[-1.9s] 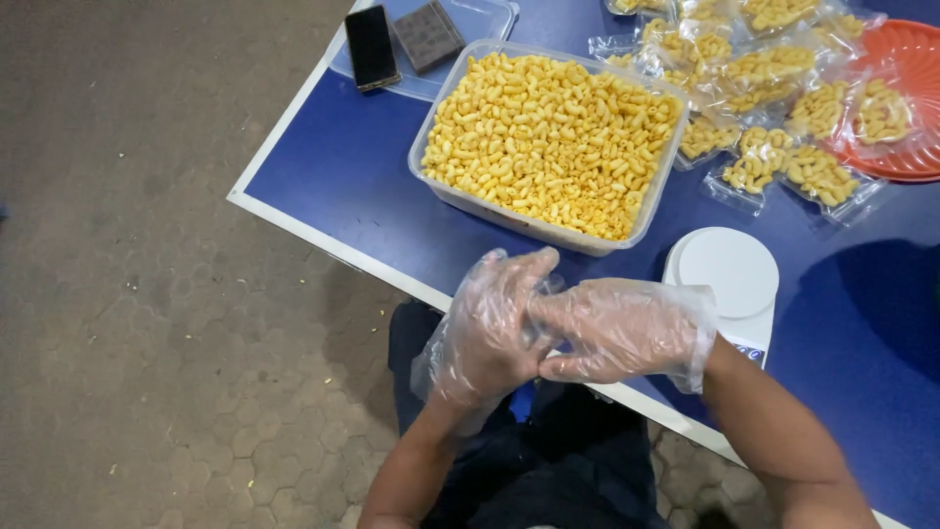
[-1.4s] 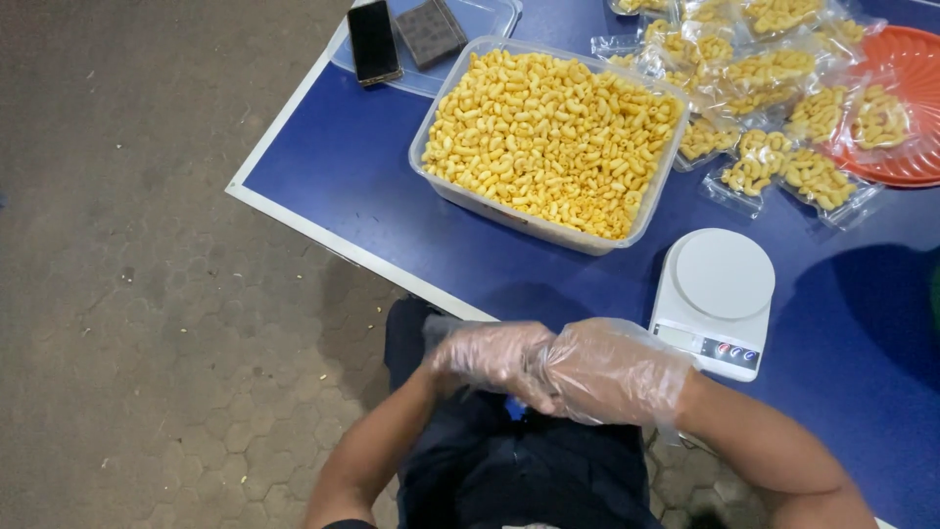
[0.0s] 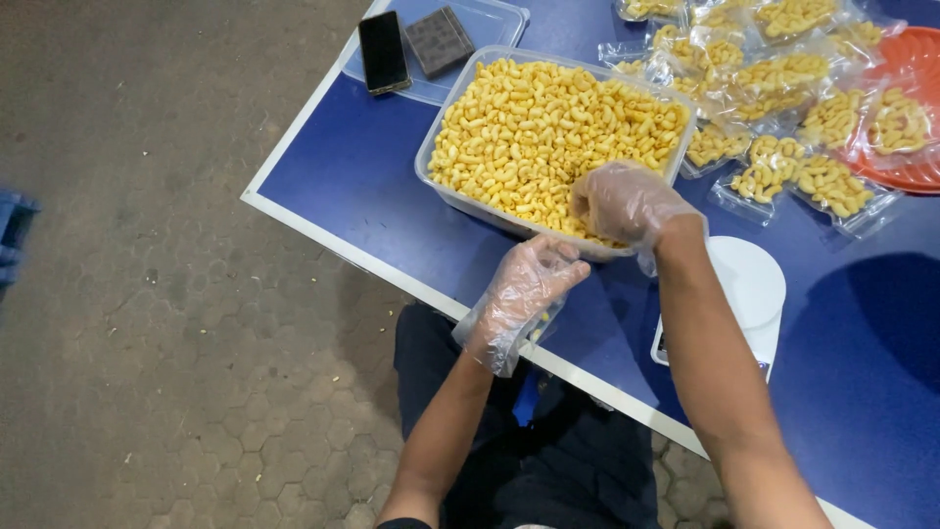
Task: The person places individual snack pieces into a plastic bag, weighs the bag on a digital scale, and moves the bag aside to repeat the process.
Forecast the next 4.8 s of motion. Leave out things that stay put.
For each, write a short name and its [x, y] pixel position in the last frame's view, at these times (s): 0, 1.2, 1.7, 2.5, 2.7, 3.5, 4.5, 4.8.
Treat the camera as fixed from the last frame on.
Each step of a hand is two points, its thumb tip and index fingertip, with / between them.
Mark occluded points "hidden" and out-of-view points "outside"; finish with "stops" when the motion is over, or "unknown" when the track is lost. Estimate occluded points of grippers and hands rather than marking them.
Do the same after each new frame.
clear plastic snack bag: [543, 312] [551, 316] [552, 317] [551, 316] [553, 316] [542, 311] [554, 287] [471, 322]
left hand: [588, 274]/[574, 262] [589, 266]/[581, 262] [590, 269]/[583, 261] [589, 269]/[587, 267] [592, 263]/[587, 261] [588, 269]/[578, 257] [590, 278]/[580, 238] [495, 339]/[468, 305]
right hand: [589, 223]/[580, 217] [588, 212]/[577, 215] [589, 203]/[581, 200] [563, 220]/[556, 217] [575, 215]/[567, 206] [583, 216]/[568, 189] [588, 179]/[587, 156] [591, 203]/[585, 161]

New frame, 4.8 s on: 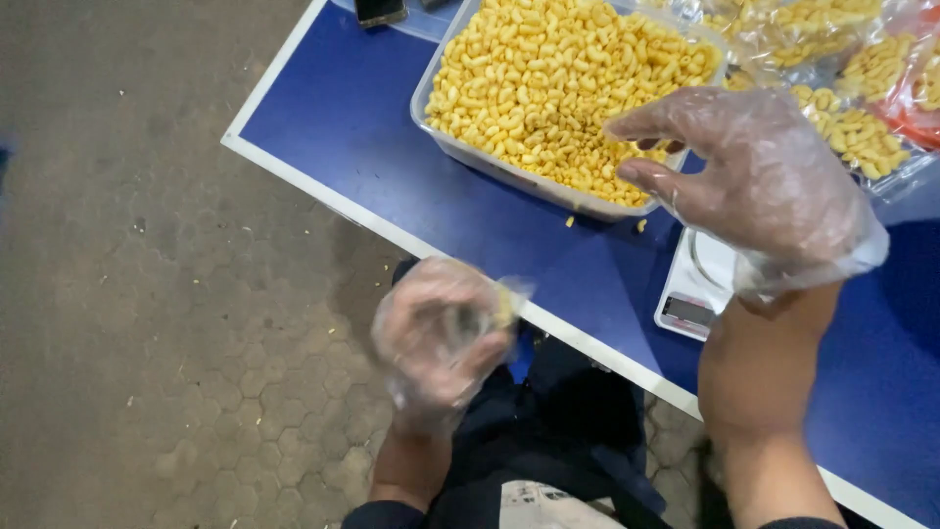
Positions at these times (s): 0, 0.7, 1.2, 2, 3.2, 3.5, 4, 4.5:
clear plastic snack bag: [482, 313] [513, 339] [514, 324] [509, 314] [429, 374] [483, 333] [473, 333] [443, 350]
left hand: [508, 333]/[478, 293] [535, 346]/[514, 327] [532, 318]/[508, 308] [517, 310]/[499, 299] [448, 373]/[428, 345] [498, 336]/[475, 317] [493, 325]/[467, 302] [441, 357]/[450, 302]
right hand: [620, 171]/[616, 121] [601, 267]/[631, 228] [554, 259]/[553, 227] [541, 270]/[488, 286] [436, 407]/[440, 365] [517, 349]/[512, 331] [548, 308]/[535, 275] [465, 413]/[476, 299]

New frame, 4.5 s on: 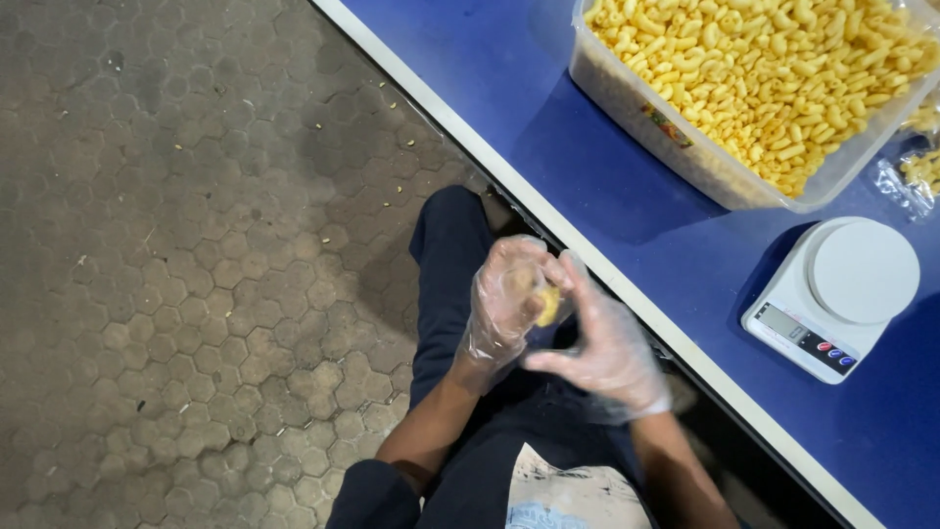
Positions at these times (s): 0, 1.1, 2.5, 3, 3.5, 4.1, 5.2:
clear plastic snack bag: [540, 298] [565, 290] [621, 203] [608, 202] [612, 206] [590, 210] [590, 217]
left hand: [548, 306]/[550, 248] [571, 319]/[585, 222] [682, 184]/[655, 194] [670, 203]/[636, 187] [640, 209]/[622, 179] [617, 236]/[629, 165] [644, 237]/[621, 229]
right hand: [524, 367]/[568, 252] [596, 279]/[584, 298] [684, 56]/[673, 51] [730, 46]/[714, 47] [605, 240]/[613, 236] [581, 255]/[583, 239] [643, 218]/[615, 192]

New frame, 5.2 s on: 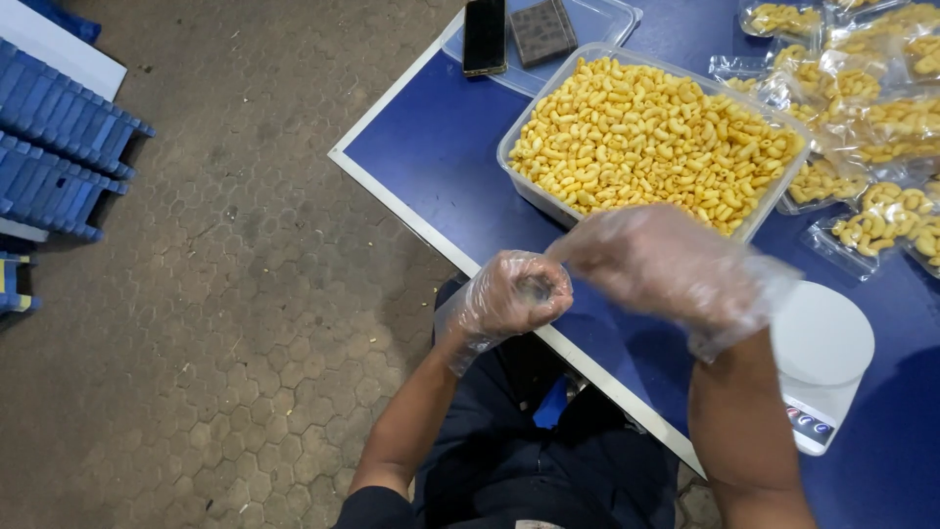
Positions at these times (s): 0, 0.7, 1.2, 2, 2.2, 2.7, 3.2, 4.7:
clear plastic snack bag: [535, 291] [557, 310] [564, 312] stops
left hand: [579, 303]/[565, 299] [610, 257]/[609, 254] [617, 260]/[615, 257] stops
right hand: [571, 288]/[549, 269] [611, 222]/[596, 213] [617, 222]/[599, 214] [634, 221]/[615, 197] [617, 204]/[605, 204] [623, 220]/[613, 207] [627, 203]/[617, 204] [628, 220]/[612, 201]

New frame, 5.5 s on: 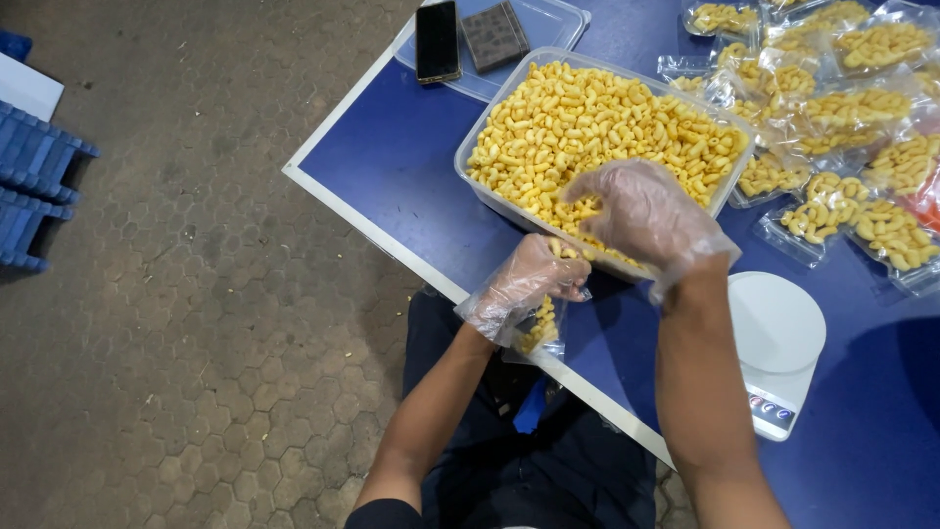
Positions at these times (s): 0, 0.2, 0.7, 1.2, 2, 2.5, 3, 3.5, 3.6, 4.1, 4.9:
clear plastic snack bag: [539, 319] [539, 320] [540, 320] [540, 318] [539, 320] [539, 322] [541, 322] [540, 277] [540, 291] [474, 306] [539, 209]
left hand: [593, 270]/[585, 264] [591, 272]/[586, 266] [593, 268]/[585, 264] [593, 268]/[589, 263] [591, 272]/[589, 265] [592, 276]/[588, 265] [590, 277]/[587, 271] [571, 269]/[575, 281] [553, 241]/[551, 240] [451, 250]/[445, 239] [437, 100]/[497, 73]
right hand: [587, 225]/[566, 207] [604, 219]/[578, 214] [593, 227]/[576, 219] [592, 212]/[576, 204] [592, 233]/[576, 221] [592, 238]/[572, 221] [574, 239]/[561, 208] [589, 214]/[589, 179] [591, 212]/[594, 179] [582, 261]/[575, 230] [551, 203]/[555, 218]

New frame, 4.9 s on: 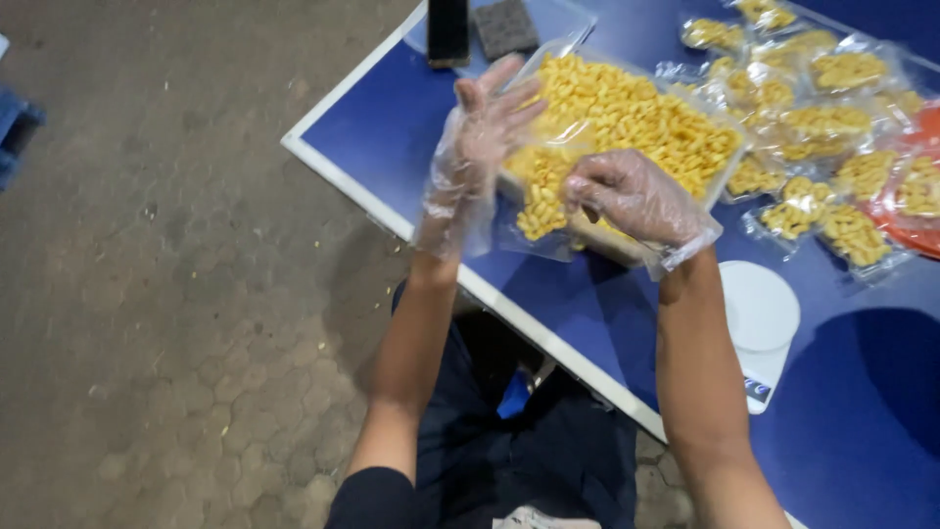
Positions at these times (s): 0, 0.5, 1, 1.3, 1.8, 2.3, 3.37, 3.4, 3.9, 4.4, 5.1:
clear plastic snack bag: [548, 194] [614, 166] [615, 171] [615, 172] [618, 174] [610, 156] [598, 237] [600, 240] [570, 250] [550, 168] [522, 193]
left hand: [459, 80]/[511, 63] [584, 145]/[585, 161] [590, 150]/[590, 167] [602, 153]/[598, 167] [600, 154]/[595, 170] [604, 134]/[590, 138] [613, 180]/[607, 188] [616, 187]/[608, 193] [567, 206]/[556, 213] [521, 162]/[530, 135] [530, 189]/[514, 176]
right hand: [561, 189]/[563, 204] [647, 147]/[638, 171] [637, 148]/[637, 182] [636, 152]/[634, 185] [645, 157]/[640, 190] [637, 146]/[637, 154] [593, 184]/[605, 195] [593, 187]/[602, 197] [562, 206]/[577, 218] [601, 138]/[590, 160] [534, 212]/[544, 187]

